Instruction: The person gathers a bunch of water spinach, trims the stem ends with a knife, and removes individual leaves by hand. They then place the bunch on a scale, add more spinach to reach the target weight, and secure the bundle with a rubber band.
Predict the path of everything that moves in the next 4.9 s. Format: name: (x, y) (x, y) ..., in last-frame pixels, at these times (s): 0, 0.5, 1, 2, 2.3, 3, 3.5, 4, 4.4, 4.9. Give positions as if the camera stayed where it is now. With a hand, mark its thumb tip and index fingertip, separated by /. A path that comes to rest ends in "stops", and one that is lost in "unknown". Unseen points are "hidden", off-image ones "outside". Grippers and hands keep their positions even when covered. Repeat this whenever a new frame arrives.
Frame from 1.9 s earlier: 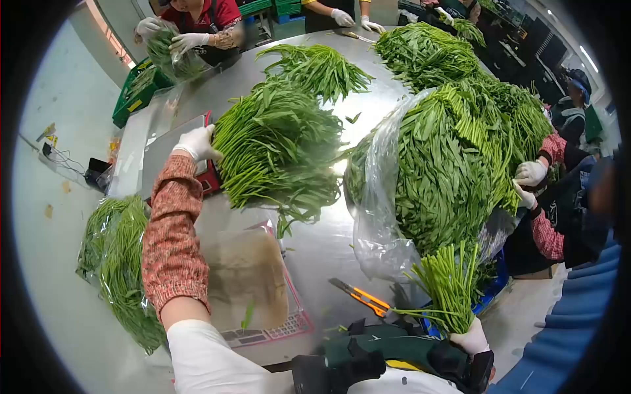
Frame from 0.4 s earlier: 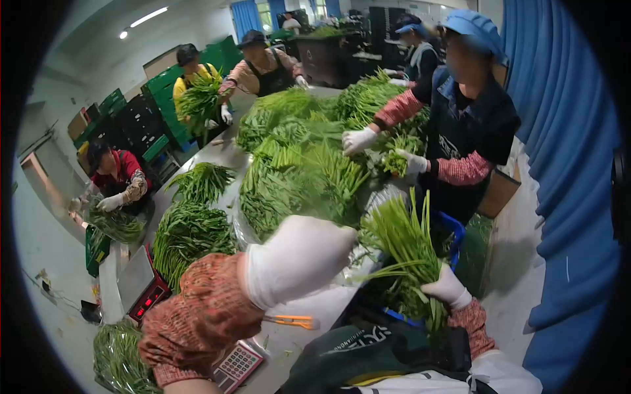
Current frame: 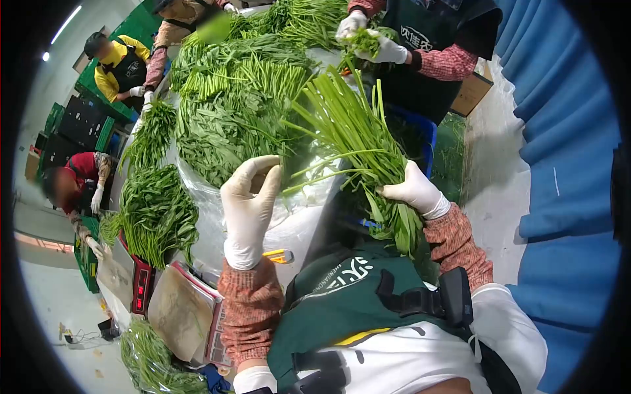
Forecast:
bunch of water spinach: (367, 156) (353, 168) (374, 164) (383, 177) (385, 178) (403, 173) (388, 189) (391, 185) (395, 175) (393, 177)
left hand: (280, 172)/(277, 161) (312, 158)/(310, 155) (254, 141)/(241, 118) (296, 149)/(291, 146) (343, 169)/(327, 144) (272, 148)/(259, 119) (331, 176)/(312, 153) (327, 188)/(306, 166) (327, 183)/(308, 162) (325, 175)/(326, 178)
right hand: (380, 189)/(370, 166) (375, 212)/(360, 186) (392, 206)/(381, 182) (402, 227)/(391, 195) (401, 230)/(390, 191) (413, 220)/(408, 192) (410, 241)/(398, 205) (410, 237)/(403, 200) stops

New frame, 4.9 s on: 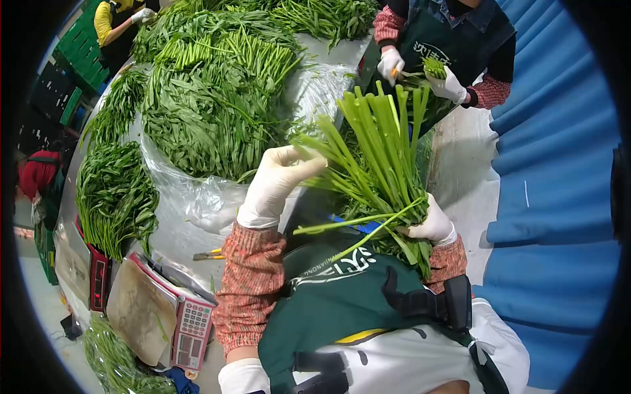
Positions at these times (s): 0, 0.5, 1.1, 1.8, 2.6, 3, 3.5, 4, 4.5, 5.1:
bunch of water spinach: (386, 173) (398, 176) (400, 179) (399, 181) (407, 174) (414, 178) (410, 182) (407, 183) (411, 178) (410, 167)
left hand: (322, 165)/(321, 168) (274, 134)/(282, 132) (353, 182)/(349, 173) (342, 182)/(343, 166) (335, 167)/(340, 161) (293, 150)/(286, 121) (357, 169)/(361, 165) (314, 154)/(320, 163) (279, 139)/(280, 128) (320, 165)/(326, 175)
right hand: (399, 232)/(391, 194) (409, 228)/(404, 195) (407, 234)/(405, 201) (403, 237)/(402, 202) (409, 225)/(410, 194) (414, 227)/(417, 196) (413, 238)/(410, 201) (412, 234)/(409, 200) (411, 223)/(418, 194) (404, 213)/(407, 185)

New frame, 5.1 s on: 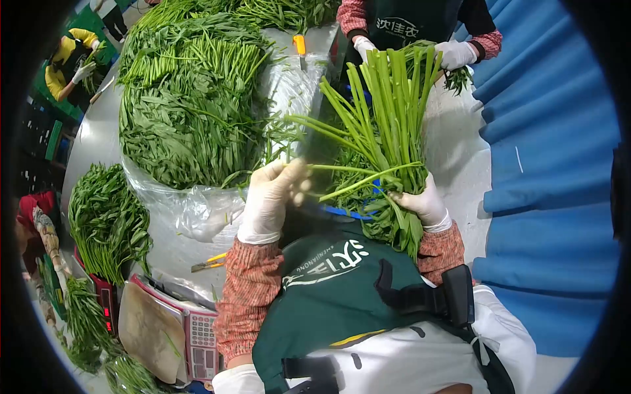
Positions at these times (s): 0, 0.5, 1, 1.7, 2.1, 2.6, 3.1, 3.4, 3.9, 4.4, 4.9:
bunch of water spinach: (390, 148) (373, 156) (370, 152) (351, 168) (351, 160) (366, 158) (361, 159) (357, 166) (355, 169) (372, 171) (366, 181)
left hand: (295, 159)/(303, 168) (266, 144)/(277, 151) (308, 135)/(306, 122) (317, 143)/(314, 150) (294, 143)/(295, 155) (243, 131)/(249, 126) (318, 152)/(317, 143) (330, 161)/(323, 164) (311, 164)/(310, 170) (257, 138)/(250, 123) (309, 140)/(303, 132)
right hand: (391, 196)/(390, 166) (381, 203)/(375, 168) (378, 197)/(373, 163) (368, 216)/(355, 182) (372, 208)/(359, 172) (379, 203)/(369, 173) (375, 210)/(361, 176) (374, 216)/(361, 179) (373, 216)/(359, 182) (390, 213)/(378, 180) (387, 227)/(371, 195)

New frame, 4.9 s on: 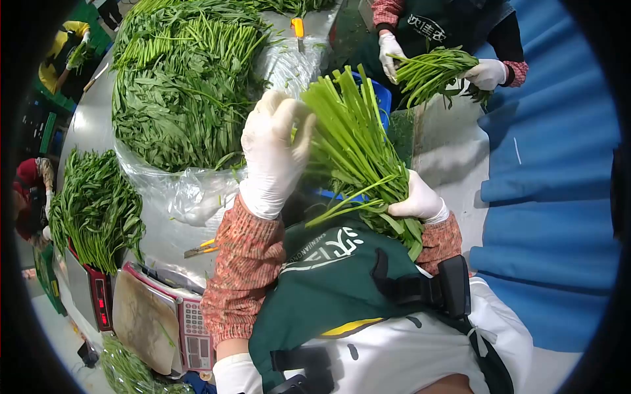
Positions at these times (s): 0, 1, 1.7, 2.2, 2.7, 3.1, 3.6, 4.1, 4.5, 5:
bunch of water spinach: (365, 162) (393, 147) (404, 148) (399, 147) (401, 151) (400, 144) (390, 143) (382, 146) (384, 152) (383, 152)
left hand: (307, 115)/(301, 106) (317, 143)/(322, 117) (227, 92)/(230, 95) (371, 147)/(366, 133) (303, 103)/(304, 101) (280, 112)/(279, 96) (316, 109)/(314, 99) (342, 130)/(337, 136) (249, 76)/(241, 62) (339, 119)/(333, 114)
right hand: (387, 209)/(371, 176) (398, 187)/(393, 159) (410, 191)/(403, 162) (403, 195)/(395, 161) (407, 192)/(400, 163) (413, 168)/(423, 157) (403, 162)/(407, 134) (399, 170)/(398, 134) (406, 172)/(406, 146) (405, 171)/(407, 138)

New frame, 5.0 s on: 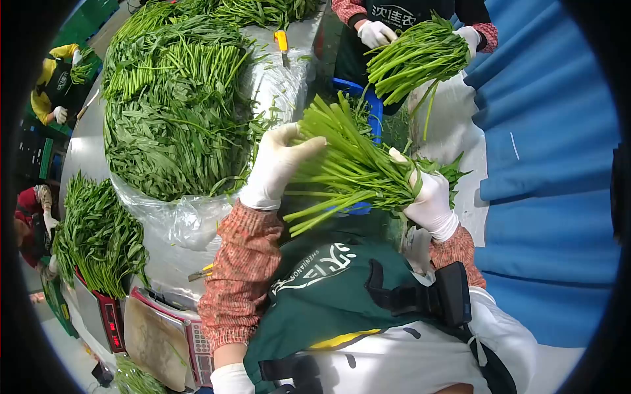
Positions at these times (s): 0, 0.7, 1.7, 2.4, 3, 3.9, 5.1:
bunch of water spinach: (371, 171) (379, 169) (418, 157) (412, 149) (430, 139) (343, 157) (277, 137)
left hand: (321, 143)/(316, 138) (295, 121)/(291, 110) (250, 105)/(252, 93) (310, 143)/(310, 139) (227, 117)/(208, 84) (276, 173)/(344, 194) (263, 180)/(261, 174)
right hand: (395, 188)/(394, 156) (417, 177)/(395, 144) (447, 160)/(428, 125) (447, 154)/(425, 121) (467, 140)/(450, 109) (373, 133)/(371, 127) (359, 177)/(358, 165)

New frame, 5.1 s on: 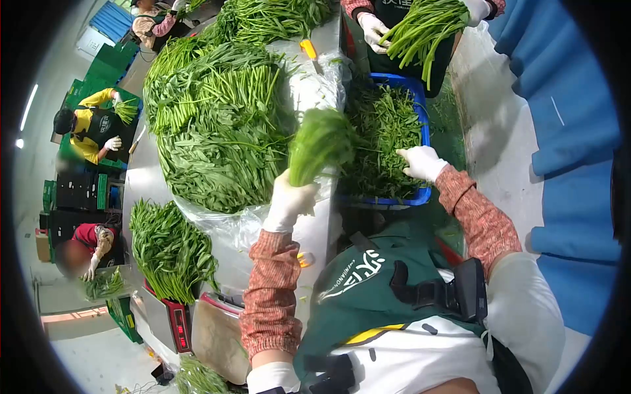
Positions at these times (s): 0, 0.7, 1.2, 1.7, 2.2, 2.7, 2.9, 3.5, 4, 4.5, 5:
bunch of water spinach: (319, 144) (304, 139) (192, 160) (232, 188) (247, 195) (247, 198) (243, 198) (218, 186) (241, 199) (233, 195) (240, 190)
left hand: (313, 184)/(310, 179) (320, 204)/(311, 197) (241, 204)/(228, 197) (263, 227)/(258, 216) (257, 232)/(264, 218) (261, 236)/(267, 216) (256, 240)/(267, 216) (255, 224)/(250, 210) (257, 231)/(274, 212) (285, 226)/(281, 215) (293, 222)/(290, 209)
right hand: (408, 168)/(406, 157) (348, 121)/(351, 117) (261, 232)/(253, 188) (252, 215)/(252, 222) (271, 209)/(268, 210) (268, 213)/(264, 210) (268, 212)/(262, 207) (252, 199)/(248, 204) (258, 211)/(267, 224) (261, 217)/(264, 208) (259, 212)/(256, 201)

